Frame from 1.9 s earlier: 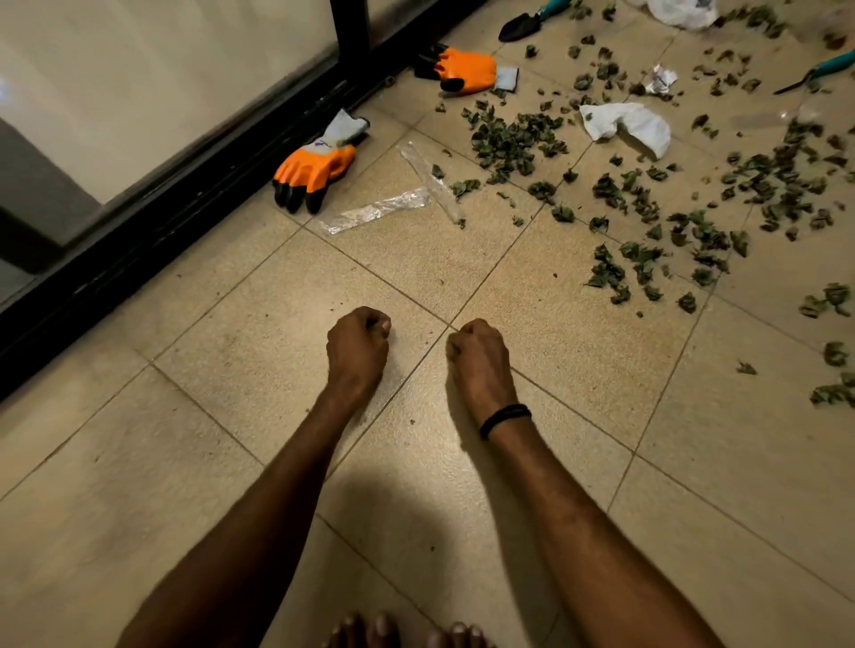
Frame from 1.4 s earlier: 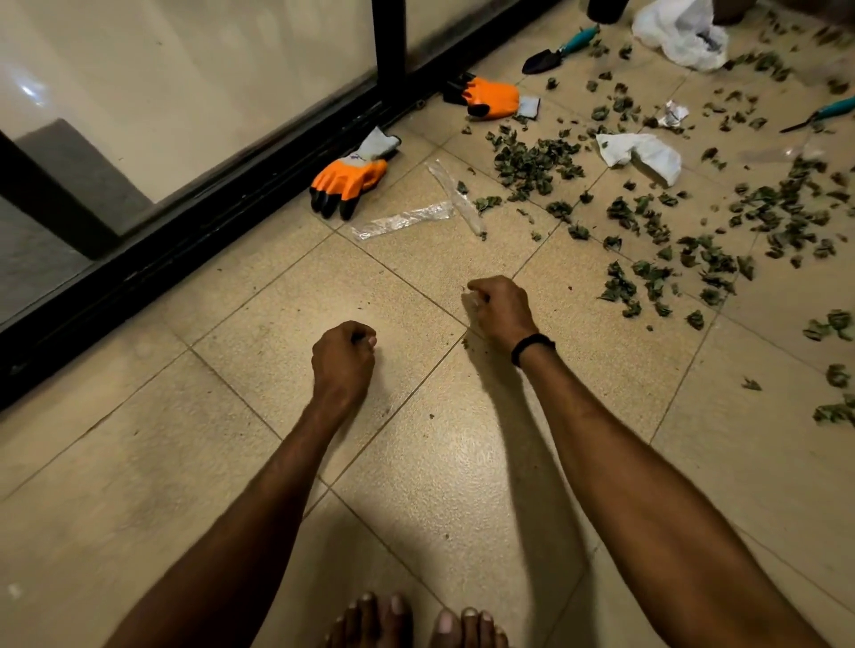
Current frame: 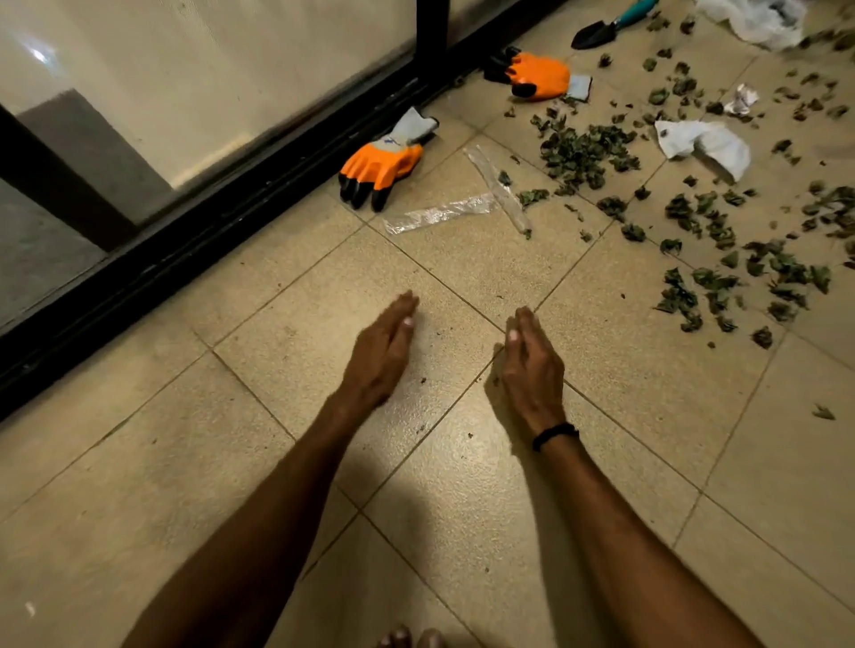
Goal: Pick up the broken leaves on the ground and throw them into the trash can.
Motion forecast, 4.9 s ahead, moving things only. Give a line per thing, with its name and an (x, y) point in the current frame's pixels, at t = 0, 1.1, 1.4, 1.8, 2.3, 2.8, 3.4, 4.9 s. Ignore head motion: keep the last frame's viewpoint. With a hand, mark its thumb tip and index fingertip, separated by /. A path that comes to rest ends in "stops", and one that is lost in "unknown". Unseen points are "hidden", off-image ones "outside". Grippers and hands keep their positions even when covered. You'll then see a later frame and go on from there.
tiny leaf crumbs: hidden (472, 405) (472, 405) (472, 405) (472, 405) (472, 405) (458, 417) (455, 396)
left hand: (409, 319)/(414, 293) (402, 416)/(382, 374) (389, 404)/(367, 365) (400, 393)/(384, 352) (385, 409)/(358, 372) (425, 413)/(380, 346) (386, 411)/(357, 363) (424, 382)/(428, 376)
right hand: (514, 332)/(523, 309) (471, 392)/(502, 356) (481, 403)/(513, 366) (505, 385)/(508, 354) (466, 397)/(451, 385) (455, 406)/(478, 369) (464, 398)/(461, 373) (468, 380)/(459, 376)

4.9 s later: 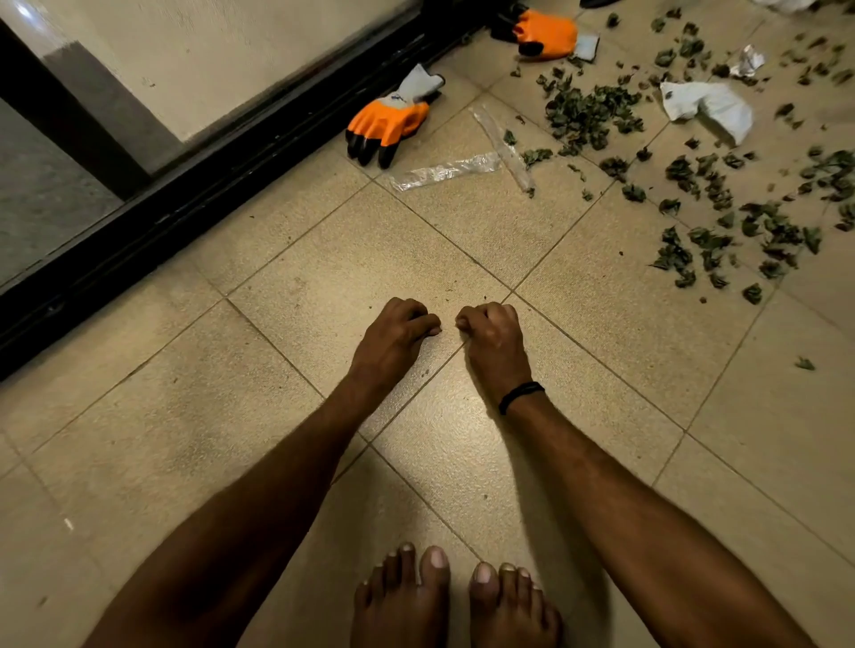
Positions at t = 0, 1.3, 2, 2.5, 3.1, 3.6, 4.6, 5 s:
tiny leaf crumbs: (462, 323) (503, 282) hidden hidden hidden hidden hidden hidden
tiny leaf fragment: (436, 326) (392, 289) hidden hidden hidden hidden hidden hidden
left hand: (430, 330)/(433, 324) (390, 283)/(394, 285) (302, 258)/(310, 260) outside outside outside (47, 612)/(27, 604) (12, 617)/(26, 615)
right hand: (471, 329)/(463, 325) (509, 287)/(502, 289) (385, 281)/(382, 289) outside outside outside (157, 418)/(163, 399) (191, 385)/(190, 385)

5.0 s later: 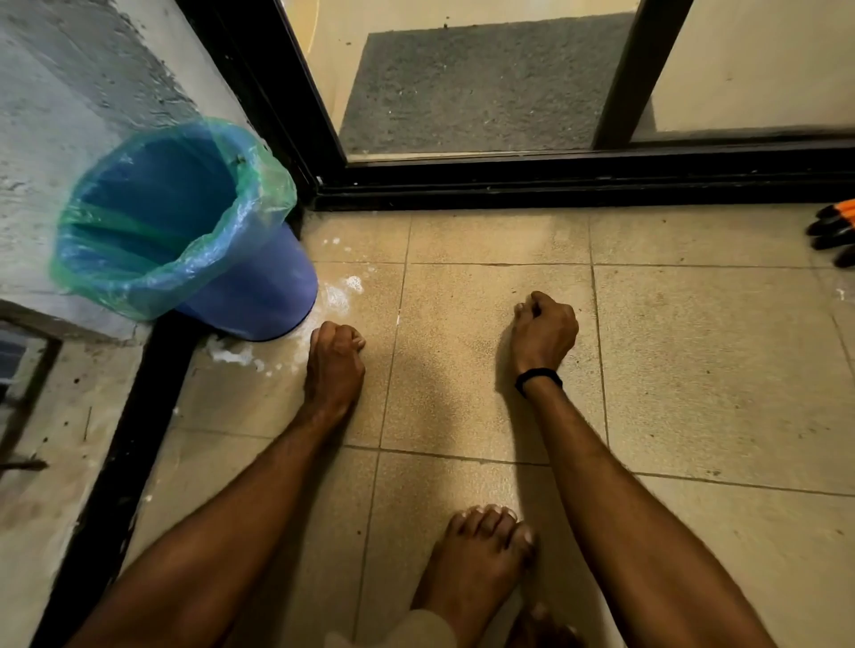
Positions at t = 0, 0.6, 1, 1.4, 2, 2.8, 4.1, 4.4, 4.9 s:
left hand: (352, 343)/(355, 348) (476, 507)/(473, 492) (133, 197)/(122, 185) (47, 186)/(37, 193) (217, 157)/(230, 141) (178, 185)/(192, 145) outside outside outside
right hand: (526, 306)/(523, 305) (518, 303)/(513, 299) (325, 149)/(325, 164) (175, 217)/(157, 208) (445, 185)/(433, 174) (460, 209)/(447, 197) outside outside outside

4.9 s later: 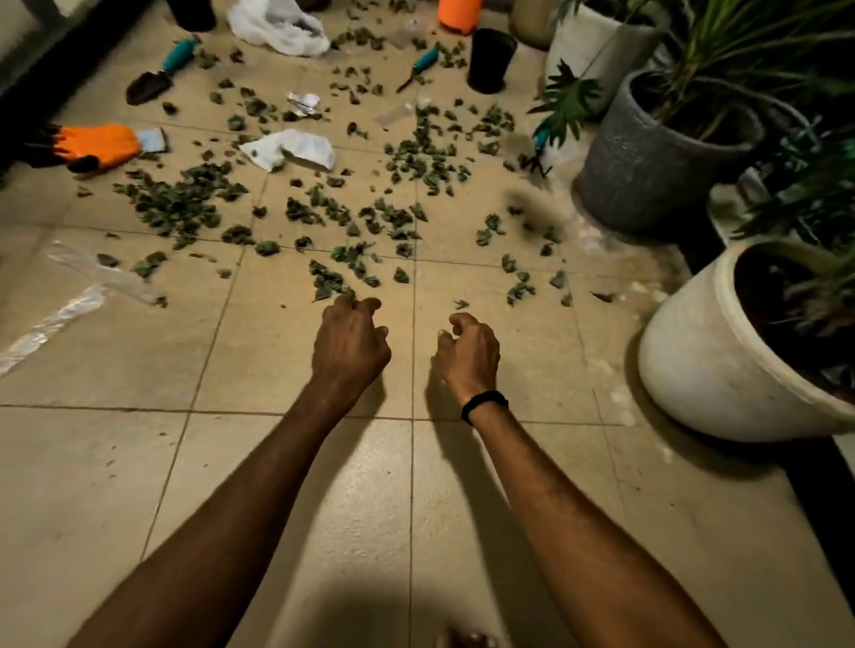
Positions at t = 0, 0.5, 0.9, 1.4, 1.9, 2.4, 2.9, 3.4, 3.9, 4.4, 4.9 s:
bunch of dried green leaf pieces: (518, 290) (518, 290) (519, 293) (526, 286) hidden hidden hidden hidden (556, 250) (562, 252) (569, 254)
left hand: (380, 331)/(371, 303) (471, 289)/(467, 270) (501, 281)/(508, 240) (513, 290)/(521, 256) (546, 302)/(528, 282) (529, 280)/(528, 280) (550, 207)/(533, 241) (545, 231)/(539, 255) (518, 206)/(506, 220) (531, 226)/(518, 227) (540, 252)/(525, 250)
right hand: (446, 331)/(454, 317) (512, 311)/(525, 302) (510, 292)/(523, 286) (529, 285)/(524, 283) (550, 281)/(568, 288) (606, 292)/(613, 292) (563, 280)/(554, 285) (575, 233)/(568, 237) (553, 239)/(551, 233) (540, 273)/(540, 287) (565, 259)/(560, 266)

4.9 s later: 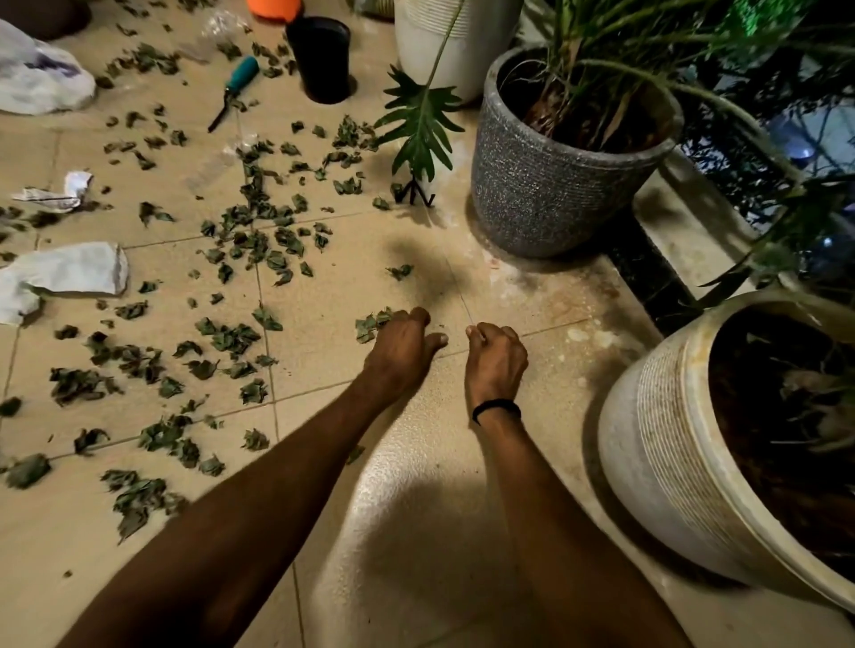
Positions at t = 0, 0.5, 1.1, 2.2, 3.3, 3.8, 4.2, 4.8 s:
bunch of dried green leaf pieces: (479, 333) (489, 338) hidden hidden (464, 352) (469, 340) (474, 331) (415, 324)
bunch of dried green leaf pieces: (373, 325) (373, 325) (378, 318) hidden (322, 364) hidden hidden hidden
left hand: (444, 331)/(425, 329) (426, 306)/(430, 313) (385, 326)/(361, 314) (364, 253)/(354, 264) (326, 303)/(328, 344) (428, 325)/(422, 309) (395, 313)/(399, 321) (376, 440)/(341, 420)
right hand: (478, 329)/(475, 336) (483, 325)/(487, 328) (402, 309)/(402, 298) (381, 327)/(399, 320) (465, 310)/(463, 328) (451, 320)/(443, 324) (453, 321)/(452, 320) (402, 322)/(400, 329)

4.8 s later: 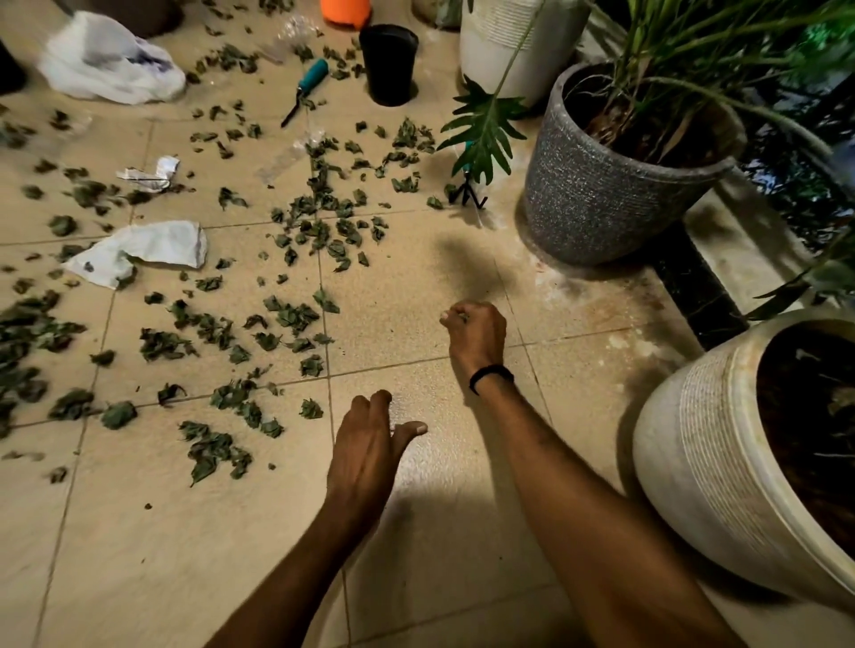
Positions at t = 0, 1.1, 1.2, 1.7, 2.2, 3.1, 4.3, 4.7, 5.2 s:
bunch of dried green leaf pieces: (462, 318) (479, 342) (483, 341) (333, 375) outside hidden hidden hidden hidden
bunch of dried green leaf pieces: hidden (346, 422) (345, 420) (239, 432) hidden hidden hidden hidden hidden
left hand: (422, 421)/(388, 400) (347, 372)/(352, 398) (344, 373)/(346, 399) (223, 387)/(227, 410) unknown
right hand: (450, 315)/(448, 321) (470, 316)/(464, 312) (473, 314)/(476, 308) (305, 342)/(305, 342) unknown

